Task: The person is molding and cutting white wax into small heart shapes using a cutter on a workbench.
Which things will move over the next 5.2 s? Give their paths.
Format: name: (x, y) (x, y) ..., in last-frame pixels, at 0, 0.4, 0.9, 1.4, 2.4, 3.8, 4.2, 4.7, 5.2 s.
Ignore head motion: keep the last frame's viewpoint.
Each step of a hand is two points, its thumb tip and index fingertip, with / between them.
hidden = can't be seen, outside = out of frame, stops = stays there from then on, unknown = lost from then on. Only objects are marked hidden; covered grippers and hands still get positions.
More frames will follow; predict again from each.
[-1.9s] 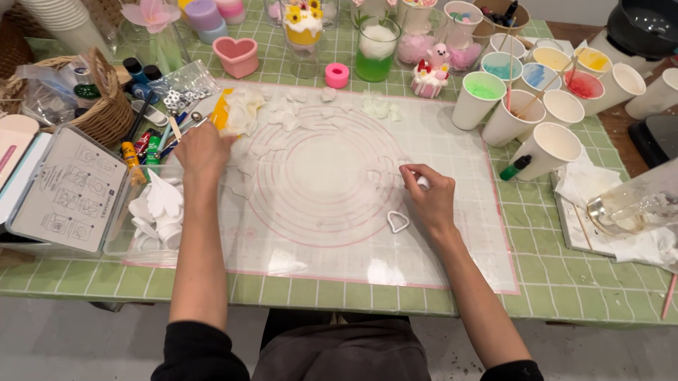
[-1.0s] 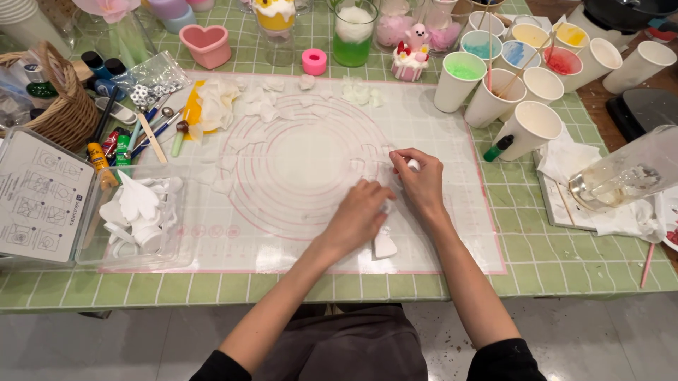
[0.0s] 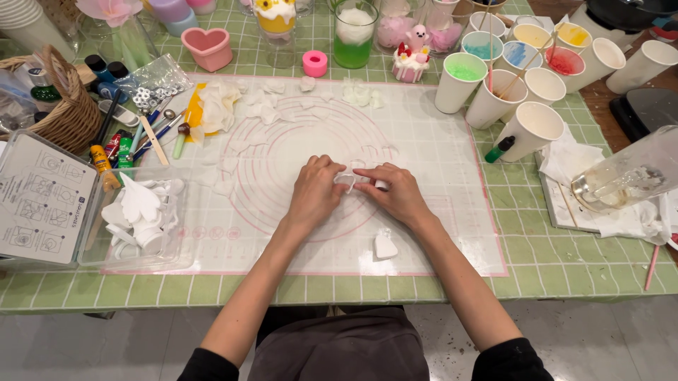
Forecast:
white heart-shaped outline cutter: (345, 181) (345, 183) (347, 188) (351, 187) (353, 182) (329, 159) stops
white petal press mold, bottom half: (380, 184) (375, 185) hidden hidden hidden (366, 173) (377, 175) (375, 185) (391, 196)
left hand: (343, 184)/(343, 168) (345, 193)/(344, 177) (345, 197)/(344, 183) (343, 200)/(345, 183) (349, 192)/(346, 174) (326, 142)/(330, 156) (328, 145)/(332, 160) stops
right hand: (358, 187)/(355, 172) (357, 192)/(352, 178) (352, 200)/(356, 184) (354, 198)/(358, 185) (348, 209)/(359, 177) (346, 183)/(348, 178) (353, 184)/(353, 181) (354, 190)/(351, 186) (364, 198)/(360, 189)

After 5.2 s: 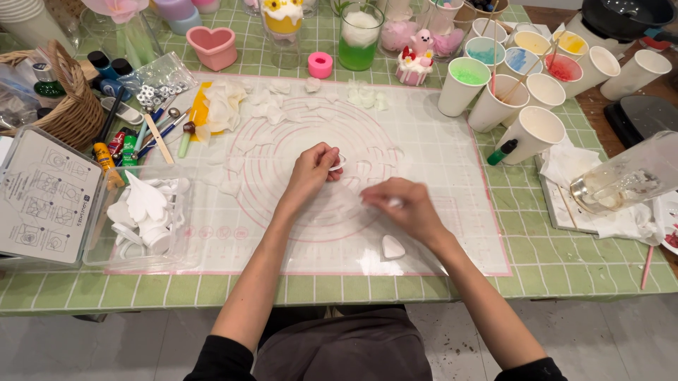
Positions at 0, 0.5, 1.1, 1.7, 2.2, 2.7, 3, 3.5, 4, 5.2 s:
white heart-shaped outline cutter: (337, 164) (394, 203) stops
white petal press mold, top half: (393, 248) (393, 248) (393, 248) (393, 248) (393, 248) (399, 251) (407, 209) (396, 161) (404, 153) (396, 148)
white petal press mold, bottom half: (394, 201) (425, 168) (400, 161) (393, 162) (395, 163) (416, 155) (414, 156) (402, 167) (404, 162) (395, 157)
thin white wax petal: (350, 201) (392, 162) (397, 157) (392, 159) (394, 160) (415, 153) (414, 154) hidden hidden hidden
left hand: (335, 150)/(338, 163) (392, 204)/(391, 182) (390, 159)/(390, 159) (388, 161)/(384, 159) (383, 155)/(382, 150) (393, 266)/(407, 241) (402, 229)/(414, 203) (400, 181)/(401, 151) (397, 163)/(393, 148) (395, 161)/(390, 149)
right hand: (367, 203)/(363, 194) (404, 165)/(398, 156) (411, 149)/(397, 144) (408, 151)/(396, 147) (393, 162)/(393, 145) (426, 152)/(421, 140) (431, 147)/(418, 141) (419, 151)/(394, 146) (414, 156)/(408, 139) (402, 163)/(408, 133)

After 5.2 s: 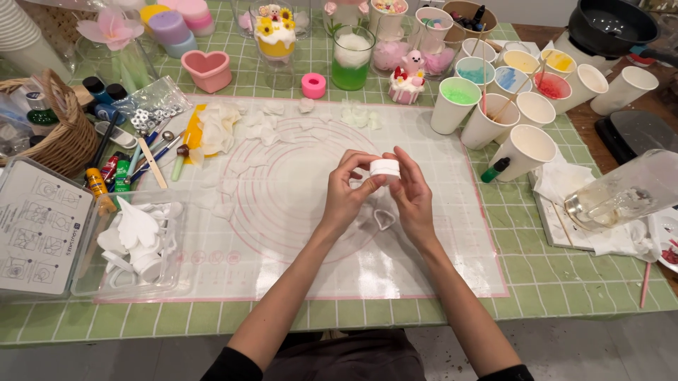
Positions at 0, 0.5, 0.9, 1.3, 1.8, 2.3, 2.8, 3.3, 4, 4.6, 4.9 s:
white petal press mold, top half: (385, 165) (383, 177) (383, 179) (381, 176) (372, 174) (354, 161) (354, 178) (340, 169) (341, 172) (344, 173) hidden
white petal press mold, bottom half: (385, 173) (383, 183) (383, 185) (381, 182) (380, 180) (385, 180) (388, 182) (403, 193) stops
thin white wax petal: hidden hidden hidden hidden hidden (384, 178) (386, 180) (370, 169) (372, 175) (373, 174) (318, 156)
left hand: (385, 177)/(380, 165) (382, 186)/(385, 173) (375, 188)/(383, 177) (372, 183)/(379, 175) (380, 171)/(373, 165) (356, 156)/(360, 144) (377, 176)/(376, 171) (363, 165)/(358, 167) (367, 169)/(363, 172) (366, 171)/(362, 172) (314, 156)/(307, 154)
right hand: (392, 179)/(397, 149) (379, 189)/(380, 182) (380, 192)/(380, 185) (377, 189)/(378, 181) (385, 178)/(379, 163) (401, 175)/(386, 166) (397, 177)/(386, 172) (380, 186)/(388, 170) (377, 186)/(383, 176) (378, 184)/(382, 182) (373, 189)/(377, 175)

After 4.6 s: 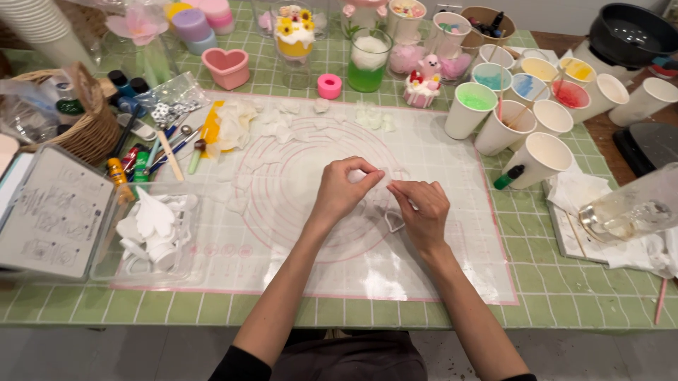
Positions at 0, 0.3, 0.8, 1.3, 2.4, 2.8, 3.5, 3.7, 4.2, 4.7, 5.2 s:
white heart-shaped outline cutter: (393, 221) (393, 221) (393, 221) (393, 221) (339, 217) (340, 217) (340, 218) (341, 220) stops
white petal press mold, top half: (357, 175) hidden hidden hidden (399, 271) stops
white petal press mold, bottom half: (412, 199) (412, 200) (411, 201) (434, 192) (423, 195) (408, 201) hidden hidden hidden hidden hidden
thin white wax petal: (386, 177) (331, 157) (255, 149) hidden hidden hidden hidden hidden hidden hidden hidden
left hand: (379, 173)/(374, 174) (327, 156)/(321, 155) (250, 147)/(241, 148) (329, 202)/(333, 199) (352, 233)/(346, 209) (350, 235)/(348, 211) (337, 226)/(341, 210) (333, 227)/(340, 214) (333, 224)/(340, 217) (334, 225)/(341, 213) (345, 230)/(348, 214)
right hand: (390, 186)/(394, 185) (385, 192)/(389, 178) (391, 188)/(391, 183) (419, 173)/(410, 175) (408, 177)/(400, 182) (387, 192)/(382, 189) (346, 231)/(349, 213) (343, 232)/(350, 214) (346, 235)/(351, 219) (345, 232)/(351, 215) (344, 246)/(350, 210)

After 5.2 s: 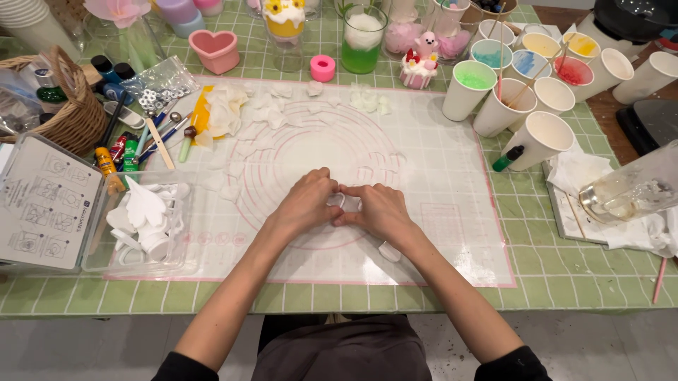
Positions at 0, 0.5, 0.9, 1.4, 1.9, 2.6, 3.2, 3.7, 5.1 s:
white heart-shaped outline cutter: (337, 201) (332, 197) (325, 186) (315, 172) (316, 185) hidden hidden hidden (407, 230)
white petal press mold, bottom half: hidden hidden hidden (362, 197) (358, 199) (386, 190) (387, 162) (386, 164) (415, 158)
thin white wax petal: hidden hidden hidden hidden (327, 207) (354, 178) (385, 159) (385, 162) (416, 155)
left hand: (337, 213)/(339, 196) (333, 208)/(329, 193) (328, 196)/(333, 187) (307, 156)/(317, 168) (315, 170)/(320, 183) (345, 176)/(345, 173) (377, 156)/(374, 155) (379, 160)/(376, 158) (395, 262)/(388, 243)
right hand: (335, 228)/(341, 192) (337, 229)/(343, 192) (333, 209)/(339, 203) (335, 204)/(335, 204) (334, 206)/(337, 207) (362, 178)/(357, 194) (404, 151)/(389, 132) (402, 152)/(386, 136) (414, 153)/(411, 143)

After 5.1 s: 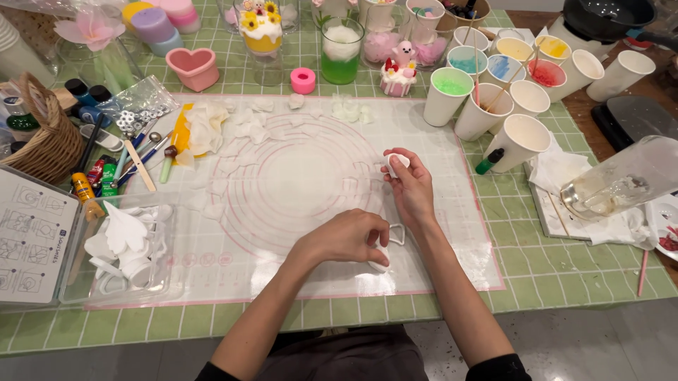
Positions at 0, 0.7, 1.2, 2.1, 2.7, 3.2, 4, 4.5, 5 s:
white petal press mold, top half: (378, 261) (369, 199) (356, 174) (359, 169) (360, 173) (362, 175) (353, 171) (349, 181) (344, 176)
white petal press mold, bottom half: (397, 163) (379, 164) (372, 168) (359, 176) (361, 180) (362, 181) (355, 179) (350, 188) (346, 182)
thin white wax petal: (397, 161) (379, 162) hidden hidden hidden hidden hidden hidden hidden
left hand: (382, 267)/(375, 249) (373, 219)/(376, 187) (366, 188)/(357, 163) (364, 181)/(358, 160) (354, 182)/(358, 172) (361, 177)/(359, 176) (366, 183)/(352, 153) (355, 187)/(347, 183) (353, 180)/(345, 176)
right hand: (395, 158)/(392, 149) (398, 159)/(377, 149) (376, 172)/(357, 161) (362, 182)/(363, 158) (367, 179)/(368, 172) (369, 177)/(368, 176) (355, 186)/(353, 170) (352, 197)/(350, 194) (351, 192)/(348, 189)

